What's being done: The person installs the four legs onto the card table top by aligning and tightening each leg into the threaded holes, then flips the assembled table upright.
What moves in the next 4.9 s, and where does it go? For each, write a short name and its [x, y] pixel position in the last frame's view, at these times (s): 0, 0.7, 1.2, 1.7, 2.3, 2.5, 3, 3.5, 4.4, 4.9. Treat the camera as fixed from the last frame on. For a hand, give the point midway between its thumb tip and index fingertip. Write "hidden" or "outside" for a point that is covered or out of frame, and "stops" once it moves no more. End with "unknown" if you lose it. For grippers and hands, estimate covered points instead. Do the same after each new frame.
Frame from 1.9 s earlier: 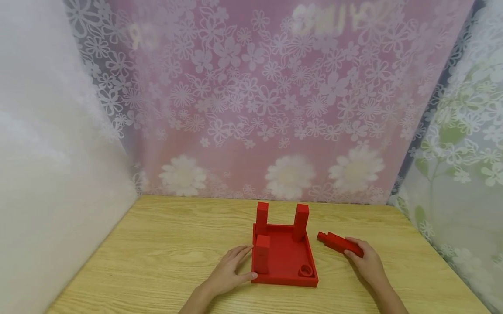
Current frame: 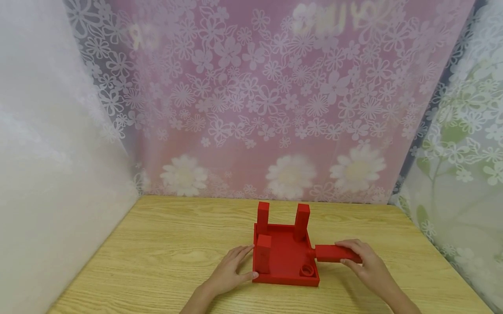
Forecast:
red table leg: [335, 254] [330, 262] [329, 261] [322, 258] [315, 257] [315, 257] [311, 259] stops
right hand: [341, 252] [338, 260] [334, 259] [328, 248] [319, 246] [317, 246] [315, 240] [316, 240] [318, 238] [316, 242]

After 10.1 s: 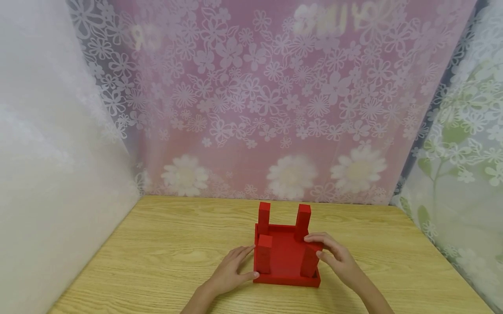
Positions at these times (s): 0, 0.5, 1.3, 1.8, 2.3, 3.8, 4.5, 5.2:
red table leg: [311, 259] [311, 259] [311, 260] [312, 259] [312, 258] [314, 254] [314, 228] [311, 219]
right hand: [315, 244] [312, 244] [311, 244] [311, 244] [313, 245] [314, 264] [318, 257] [317, 247]

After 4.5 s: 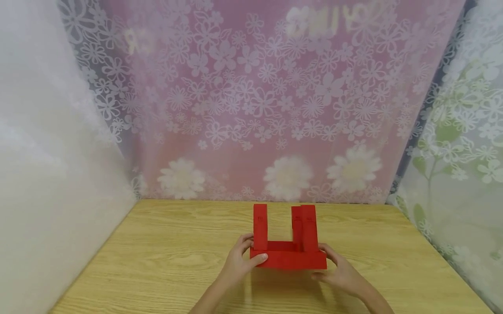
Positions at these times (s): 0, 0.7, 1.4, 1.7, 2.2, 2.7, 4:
red square table top with attached legs: [287, 256] [286, 249] [286, 244] [284, 241] [281, 236] [279, 236] [274, 234]
red table leg: [310, 229] [307, 220] [306, 214] [304, 208] [299, 197] [294, 196] hidden
left hand: [270, 250] [261, 244] [259, 242] [259, 239] [256, 232] [252, 229] [246, 219]
right hand: [315, 258] [314, 248] [311, 246] [312, 244] [315, 236] [314, 234] [310, 226]

